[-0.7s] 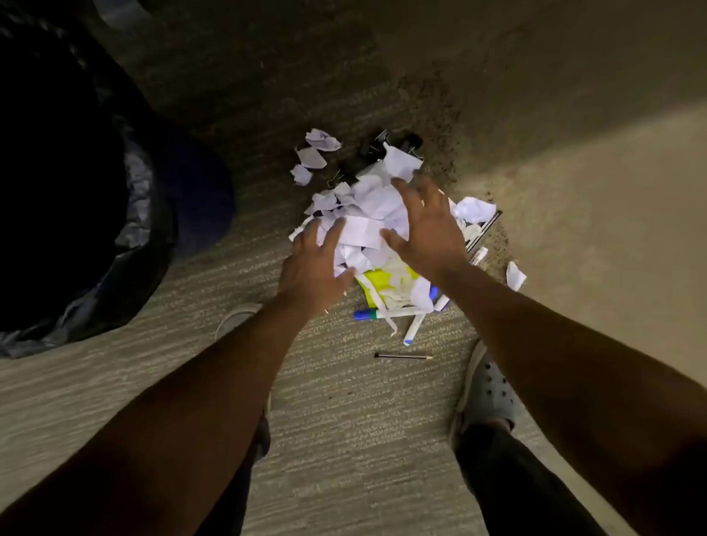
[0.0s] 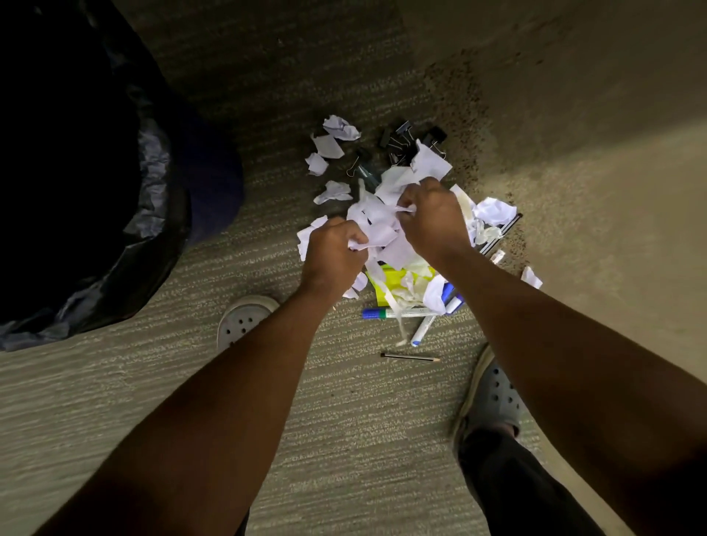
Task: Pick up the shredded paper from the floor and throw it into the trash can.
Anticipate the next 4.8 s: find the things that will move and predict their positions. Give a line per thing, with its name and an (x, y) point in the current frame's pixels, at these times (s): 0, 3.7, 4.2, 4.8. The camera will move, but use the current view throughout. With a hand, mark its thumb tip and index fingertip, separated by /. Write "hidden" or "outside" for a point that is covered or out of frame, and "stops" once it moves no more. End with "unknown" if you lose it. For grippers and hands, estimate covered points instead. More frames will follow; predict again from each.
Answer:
large bunch of white paper scraps: (391, 216) outside (5, 224) (101, 186)

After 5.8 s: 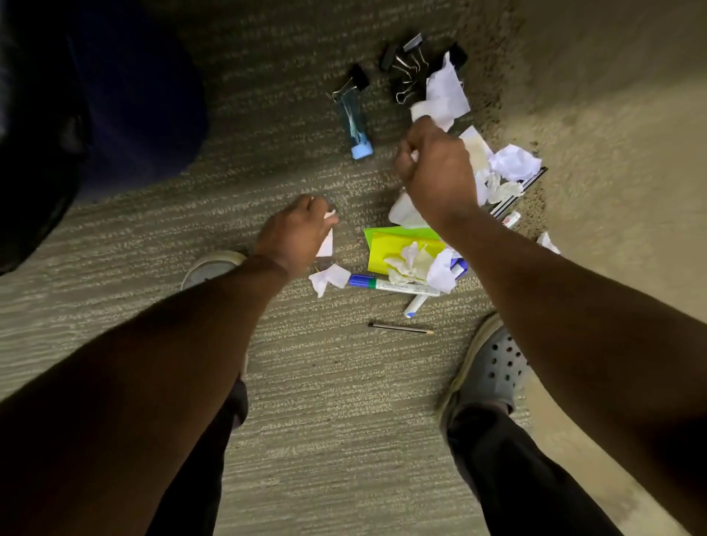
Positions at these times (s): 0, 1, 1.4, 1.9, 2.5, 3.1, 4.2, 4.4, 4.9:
torn white paper strips: (411, 263) (411, 263) (411, 263) (411, 263) (411, 263) (422, 261) (458, 158) (447, 172) (414, 153)
torn white paper scraps: (547, 242) (547, 242) (547, 242) (547, 242) (547, 242) (547, 242) (547, 242) (543, 256) (554, 213)

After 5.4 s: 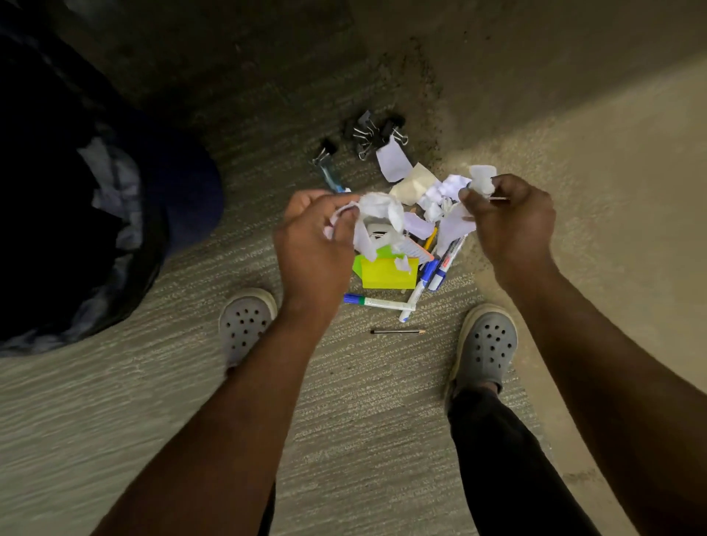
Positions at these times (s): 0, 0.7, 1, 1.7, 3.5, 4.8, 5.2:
torn white paper scraps: (468, 201) outside hidden hidden hidden hidden hidden
small white paper scraps: hidden hidden hidden hidden (249, 176) (417, 196) (431, 222)
small white paper strip: hidden hidden hidden (381, 240) (381, 240) (386, 229) (391, 212)
left hand: (345, 209)/(351, 194) outside outside (411, 195)/(415, 149) outside (371, 233)/(372, 229) (390, 217)/(385, 227)
right hand: (465, 188)/(471, 190) outside (89, 138)/(91, 88) (421, 208)/(453, 170) outside (423, 200)/(429, 186) (423, 222)/(435, 217)

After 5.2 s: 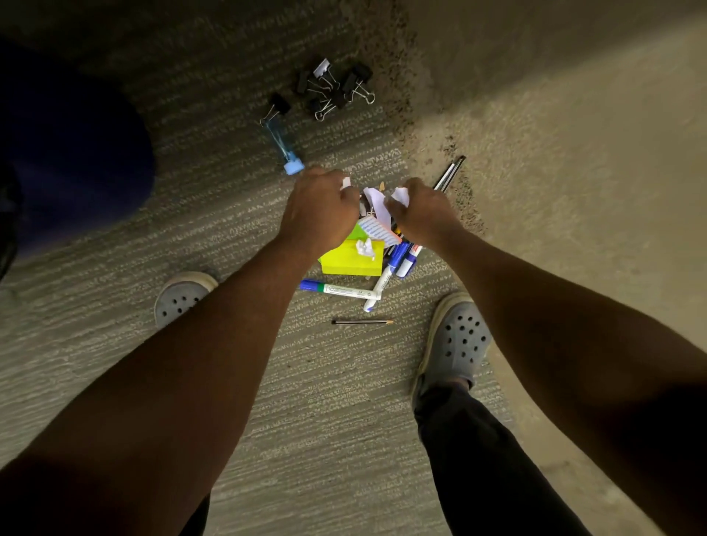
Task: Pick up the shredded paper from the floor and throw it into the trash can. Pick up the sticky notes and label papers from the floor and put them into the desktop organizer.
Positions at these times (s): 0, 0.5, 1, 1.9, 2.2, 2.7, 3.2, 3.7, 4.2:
small white paper scraps: (399, 198) (426, 177) (489, 217) (49, 121) hidden hidden hidden hidden hidden
small white paper strip: (346, 183) (340, 236) hidden hidden hidden hidden hidden hidden hidden
left hand: (344, 189)/(340, 202) (363, 224)/(336, 225) (354, 251)/(369, 234) unknown
right hand: (389, 197)/(405, 192) (421, 170)/(417, 181) (480, 219)/(475, 236) (153, 96)/(102, 122) unknown

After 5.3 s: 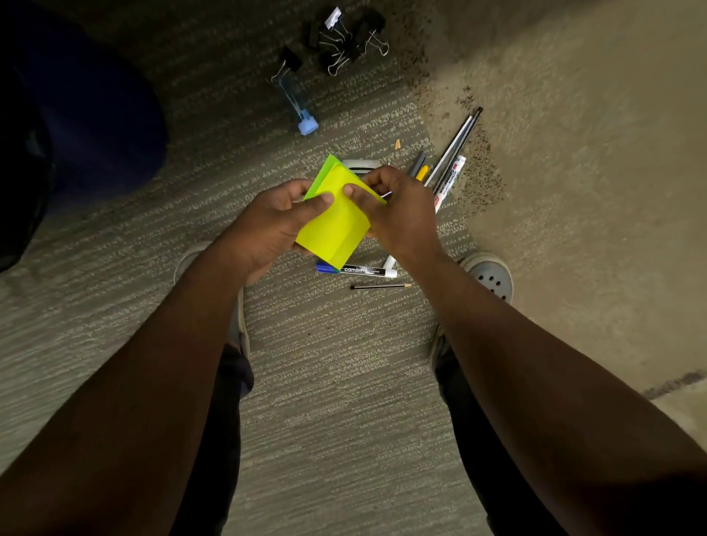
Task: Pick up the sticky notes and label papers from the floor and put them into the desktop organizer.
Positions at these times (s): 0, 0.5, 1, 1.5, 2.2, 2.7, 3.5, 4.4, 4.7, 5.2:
yellow and green sticky notes: (336, 216) (271, 212) hidden hidden hidden hidden hidden hidden hidden hidden
left hand: (329, 196)/(336, 193) (255, 199)/(257, 202) unknown
right hand: (345, 183)/(357, 187) (402, 189)/(405, 180) unknown

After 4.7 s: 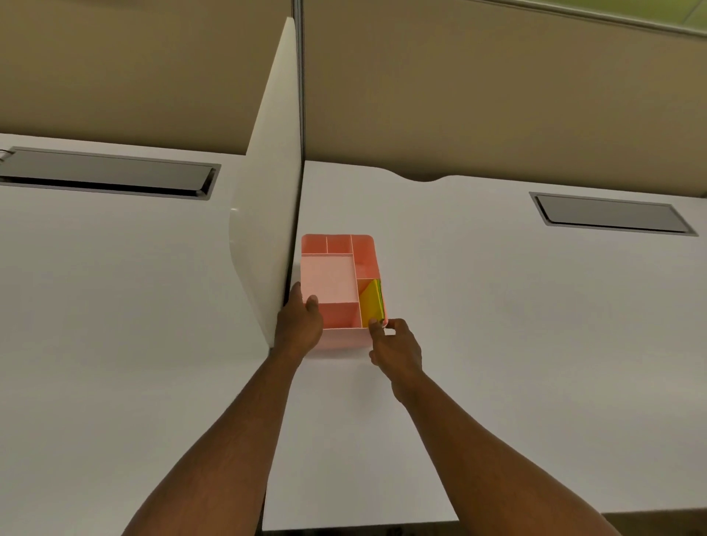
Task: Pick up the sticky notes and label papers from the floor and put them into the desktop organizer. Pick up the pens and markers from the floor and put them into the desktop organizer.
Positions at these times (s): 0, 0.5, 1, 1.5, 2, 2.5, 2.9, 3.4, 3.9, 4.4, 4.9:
pink desktop organizer: (341, 290) (355, 297) (344, 292) (341, 289) (326, 298) (327, 274) (329, 278) (331, 287) (331, 287) hidden hidden
left hand: (309, 295)/(299, 281) (338, 311)/(313, 288) (296, 329)/(294, 302) (302, 348)/(300, 328) (363, 354)/(369, 331) (350, 329)/(361, 311) (361, 344)/(359, 316) outside outside outside outside
right hand: (375, 315)/(381, 321) (404, 312)/(431, 328) (403, 315)/(394, 312) (401, 288)/(401, 293) (366, 288)/(365, 284) (367, 285)/(365, 282) (414, 320)/(411, 321) outside/(540, 534) outside outside outside

